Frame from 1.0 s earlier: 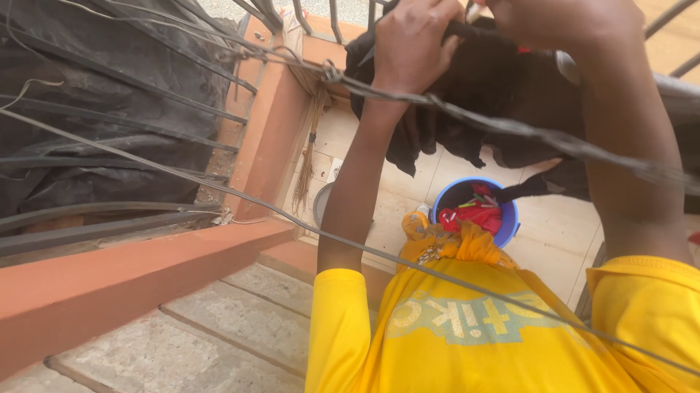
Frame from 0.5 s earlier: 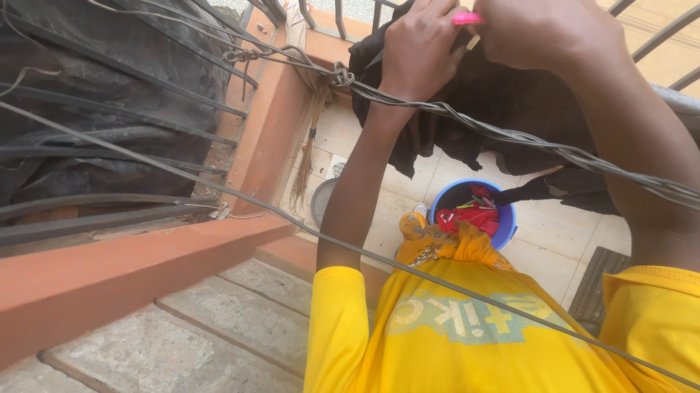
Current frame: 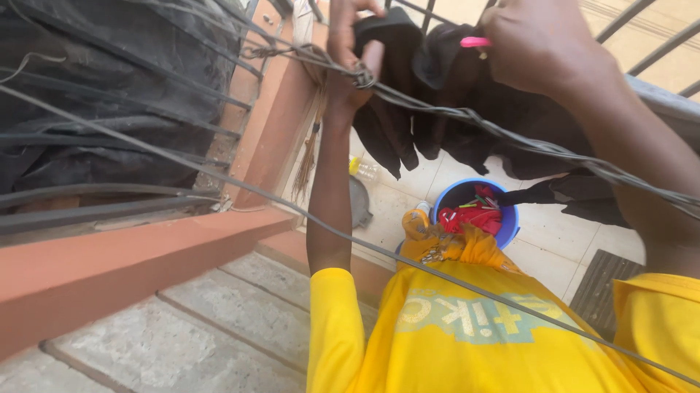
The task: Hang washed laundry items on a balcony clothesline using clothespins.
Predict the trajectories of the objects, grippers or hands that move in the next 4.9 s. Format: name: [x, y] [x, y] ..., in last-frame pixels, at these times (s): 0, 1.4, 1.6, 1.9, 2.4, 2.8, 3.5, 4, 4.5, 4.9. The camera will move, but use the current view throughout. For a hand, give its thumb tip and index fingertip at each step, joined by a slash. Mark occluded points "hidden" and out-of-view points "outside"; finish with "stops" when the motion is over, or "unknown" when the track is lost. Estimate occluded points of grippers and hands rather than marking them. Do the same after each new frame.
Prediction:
black garment: [459, 104] [417, 69] [410, 55] [401, 56] [410, 57] [408, 59] [418, 73] [407, 77] [426, 90] [426, 90]
pink clothespin: [475, 43] hidden hidden outside outside outside outside hidden hidden hidden
left hand: [375, 49]/[381, 21] outside outside outside outside outside outside outside [251, 20]/[260, 24] [324, 132]/[325, 115]
right hand: [507, 53]/[511, 48] outside unknown

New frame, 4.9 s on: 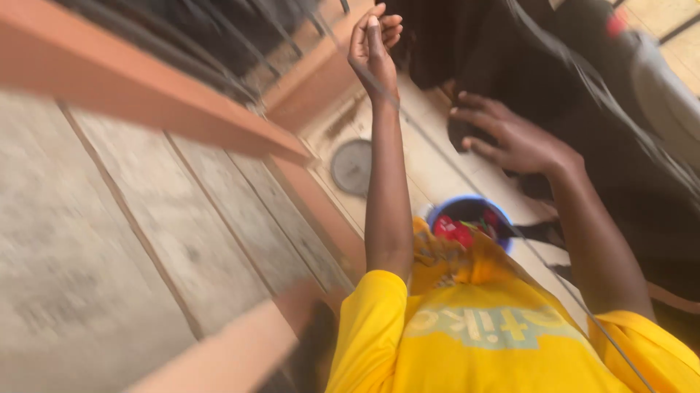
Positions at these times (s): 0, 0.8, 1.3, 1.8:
left hand: [372, 25]/[381, 12] [411, 251]/[414, 240] [446, 288]/[448, 280] [467, 269]/[468, 264]
right hand: [464, 152]/[453, 112] [479, 281]/[460, 270] [497, 305]/[487, 300] [517, 260]/[514, 262]

